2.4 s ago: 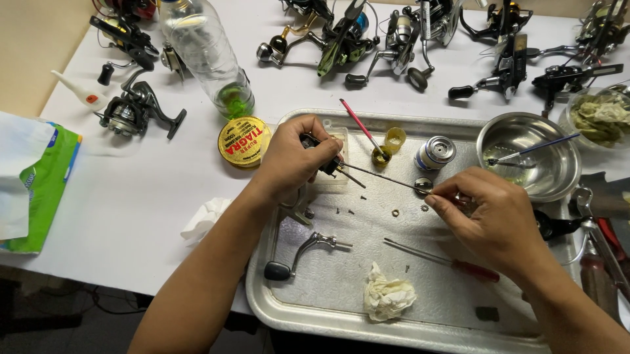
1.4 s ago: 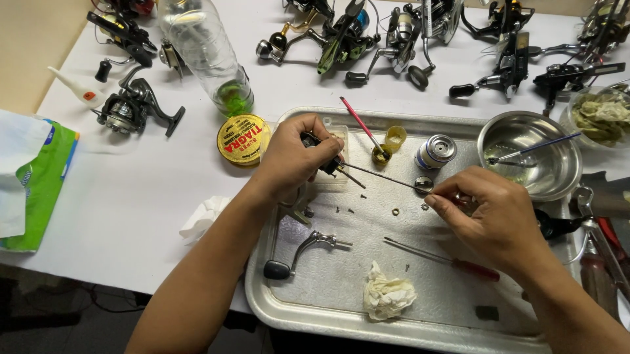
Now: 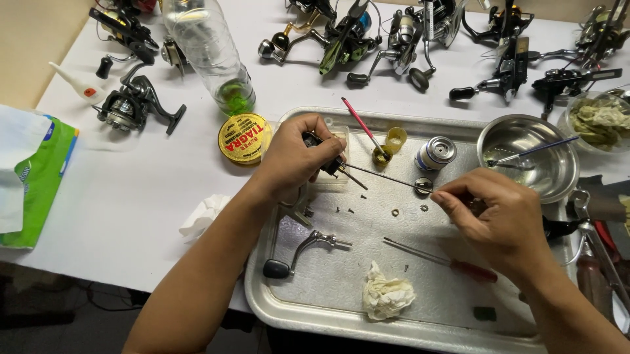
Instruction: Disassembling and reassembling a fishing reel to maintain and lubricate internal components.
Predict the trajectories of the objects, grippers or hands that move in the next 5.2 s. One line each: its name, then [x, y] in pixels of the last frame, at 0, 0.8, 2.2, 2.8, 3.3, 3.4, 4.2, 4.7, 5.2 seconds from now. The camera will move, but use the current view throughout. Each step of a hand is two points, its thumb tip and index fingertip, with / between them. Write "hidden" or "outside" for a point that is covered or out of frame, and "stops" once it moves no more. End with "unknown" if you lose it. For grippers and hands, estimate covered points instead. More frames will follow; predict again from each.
right hand: [435, 198]/[440, 198] [429, 200]/[434, 195] [425, 198]/[424, 189] [430, 200]/[432, 193] [445, 193]/[441, 185] [444, 194]/[441, 188] [437, 201]/[433, 199] stops

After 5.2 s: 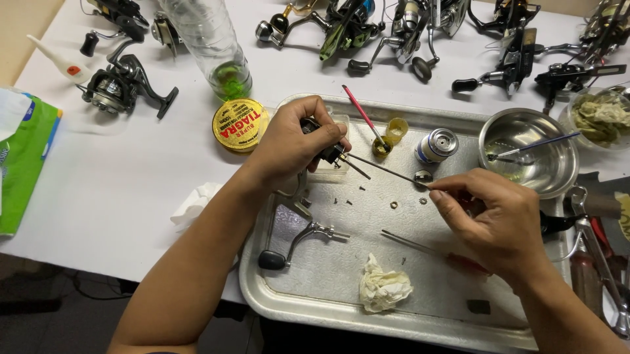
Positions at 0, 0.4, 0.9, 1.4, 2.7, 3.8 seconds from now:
black fishing reel body with shaft: [325, 145] [327, 146] [324, 143] [327, 145] [320, 139] [314, 135]
small round metal retainer plate: [340, 159] [342, 161] [340, 158] [342, 161] hidden [346, 187]
left hand: [348, 125]/[325, 131] [350, 126]/[329, 131] [346, 121]/[323, 128] [349, 125]/[327, 131] [341, 120]/[322, 126] [330, 117]/[311, 126]

